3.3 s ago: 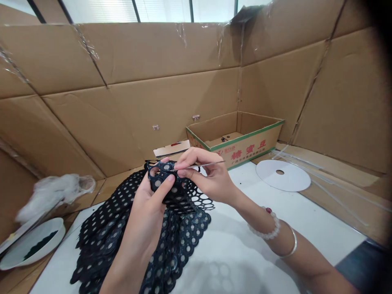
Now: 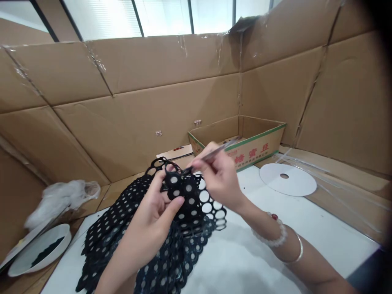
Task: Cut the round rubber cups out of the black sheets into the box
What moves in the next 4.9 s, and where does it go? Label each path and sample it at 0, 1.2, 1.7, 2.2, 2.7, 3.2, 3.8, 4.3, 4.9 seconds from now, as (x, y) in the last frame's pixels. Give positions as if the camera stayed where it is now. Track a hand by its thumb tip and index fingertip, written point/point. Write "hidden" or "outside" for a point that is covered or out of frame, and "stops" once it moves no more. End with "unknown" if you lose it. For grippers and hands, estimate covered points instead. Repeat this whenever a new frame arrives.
flat metal knife: (211, 154) (196, 204) (191, 203) (190, 201) (301, 131) (200, 158) (200, 183) (202, 195) (204, 197)
black perforated rubber sheet: (187, 193) (172, 189) (175, 183) (176, 183) (175, 186) (179, 180) (186, 192) (183, 193) (182, 186)
left hand: (185, 192)/(174, 163) (165, 187)/(158, 168) (178, 189)/(170, 163) (180, 187)/(169, 160) (164, 176)/(162, 163) (167, 176)/(163, 157) (174, 180)/(166, 163) (174, 183)/(165, 162) (180, 192)/(169, 165)
right hand: (197, 154)/(201, 160) (176, 201)/(175, 205) (177, 191)/(172, 196) (177, 187)/(177, 191) (268, 114)/(269, 123) (188, 162)/(196, 165) (179, 184)/(182, 187) (181, 190)/(183, 195) (182, 186)/(183, 193)

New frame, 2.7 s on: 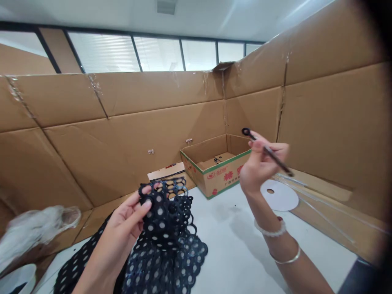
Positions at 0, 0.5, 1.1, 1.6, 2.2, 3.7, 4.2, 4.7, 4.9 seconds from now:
flat metal knife: (271, 154) (190, 180) (190, 204) (192, 216) (194, 218) (181, 219) (178, 225) (191, 203) (187, 214)
black perforated rubber sheet: (167, 208) (171, 202) (178, 214) (174, 216) (174, 208) (151, 215) (150, 211) (171, 220) (171, 223)
left hand: (156, 199)/(154, 185) (159, 198)/(156, 179) (166, 203)/(159, 184) (166, 205)/(158, 184) (171, 214)/(161, 187) (152, 204)/(140, 179) (155, 204)/(140, 179) (176, 209)/(163, 182) (173, 207)/(160, 182)
right hand: (244, 140)/(247, 147) (179, 184)/(187, 186) (171, 206)/(173, 209) (172, 212)/(174, 218) (174, 208)/(175, 215) (163, 218)/(166, 222) (165, 217)/(163, 226) (172, 206)/(177, 208) (173, 210)/(174, 213)

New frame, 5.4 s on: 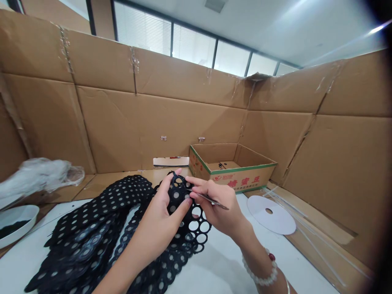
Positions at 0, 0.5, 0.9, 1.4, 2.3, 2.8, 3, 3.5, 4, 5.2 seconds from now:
flat metal knife: (209, 199) (219, 177) (285, 161) (236, 168) (207, 218) (202, 214) (216, 197) (261, 160) (213, 201) (211, 219)
black perforated rubber sheet: (185, 208) (190, 210) (192, 209) (179, 194) (176, 193) (179, 190) (183, 197) (182, 193) (182, 194) (186, 188)
small black rubber cup: hidden (194, 186) (256, 150) hidden hidden hidden hidden hidden hidden hidden
left hand: (192, 191)/(181, 169) (197, 199)/(187, 173) (198, 196)/(188, 173) (180, 182)/(160, 160) (181, 188)/(159, 155) (188, 195)/(165, 157) (190, 193)/(166, 161) (185, 186)/(162, 153) (188, 186)/(170, 160) (188, 204)/(178, 164)
right hand: (193, 194)/(191, 194) (209, 176)/(209, 182) (272, 152)/(267, 157) (221, 166)/(220, 170) (195, 209)/(189, 214) (191, 199)/(191, 202) (198, 191)/(193, 194) (244, 153)/(242, 158) (195, 190)/(197, 191) (197, 199)/(193, 208)

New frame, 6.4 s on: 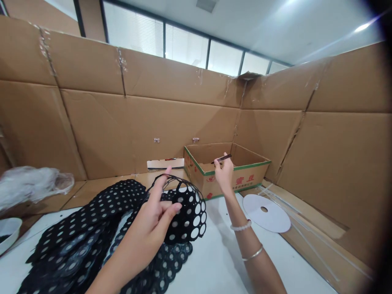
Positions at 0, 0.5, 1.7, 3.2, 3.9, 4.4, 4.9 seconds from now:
flat metal knife: (222, 158) (198, 202) (195, 205) (199, 212) (195, 223) (201, 189) (223, 159)
black perforated rubber sheet: (183, 207) (171, 201) (172, 202) (166, 197) (165, 196) (174, 207) (175, 203)
left hand: (179, 198)/(163, 171) (165, 181)/(159, 169) (177, 202)/(154, 171) (170, 192)/(151, 170) (178, 202)/(136, 163) (176, 201)/(152, 168) (173, 197)/(165, 178)
right hand: (221, 155)/(220, 158) (179, 199)/(178, 200) (182, 198)/(175, 201) (184, 200)/(177, 201) (182, 202)/(176, 210) (190, 188)/(187, 197) (219, 158)/(218, 161)

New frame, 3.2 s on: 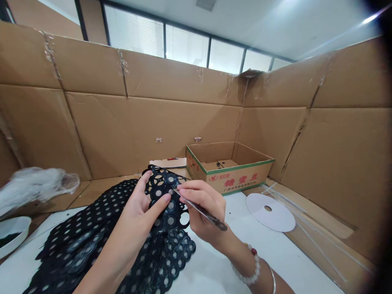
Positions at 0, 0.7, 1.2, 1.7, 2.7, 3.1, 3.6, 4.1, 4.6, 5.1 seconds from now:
flat metal knife: (200, 210) (196, 220) (202, 187) (224, 158) (191, 221) (191, 225) (194, 210) (200, 174) (246, 154) (205, 160)
black perforated rubber sheet: (167, 196) (166, 194) (175, 206) (177, 201) (165, 189) (165, 189) (172, 189) (178, 198) (179, 195) (166, 206)
left hand: (171, 190)/(152, 169) (179, 200)/(137, 162) (177, 199)/(153, 167) (174, 195)/(166, 177) (159, 179)/(157, 164) (171, 196)/(156, 163) (181, 197)/(164, 167) (188, 197)/(173, 169) (181, 196)/(172, 188) (157, 208)/(149, 203)
right hand: (185, 198)/(178, 199) (183, 200)/(177, 208) (190, 186)/(188, 195) (220, 156)/(219, 159) (174, 212)/(172, 212) (178, 206)/(174, 210) (184, 200)/(182, 206) (190, 177)/(189, 181) (237, 151)/(234, 153) (199, 162)/(197, 164)

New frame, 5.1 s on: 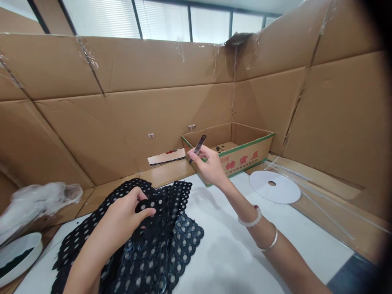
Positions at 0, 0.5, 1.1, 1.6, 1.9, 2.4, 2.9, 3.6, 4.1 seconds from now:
flat metal knife: (197, 149) (205, 147) (193, 210) (195, 231) (194, 238) (193, 242) (207, 237) (234, 160) (227, 134)
black perforated rubber sheet: (164, 203) (135, 181) (175, 197) (160, 195) (161, 193) (160, 188) (172, 199) (190, 202) (181, 191)
small black rubber cup: hidden hidden hidden hidden hidden hidden hidden (193, 175) (211, 137)
left hand: (155, 207)/(145, 203) (129, 181)/(129, 179) (166, 201)/(153, 176) (159, 203)/(148, 171) (163, 207)/(144, 172) (167, 216)/(160, 181) (176, 206)/(161, 171) (180, 211)/(179, 176) (182, 205)/(161, 171)
right hand: (190, 152)/(189, 155) (196, 147)/(196, 153) (170, 213)/(171, 212) (172, 223)/(169, 224) (172, 217)/(166, 221) (180, 216)/(170, 221) (184, 212)/(170, 217) (214, 161)/(213, 163) (222, 132)/(221, 135)

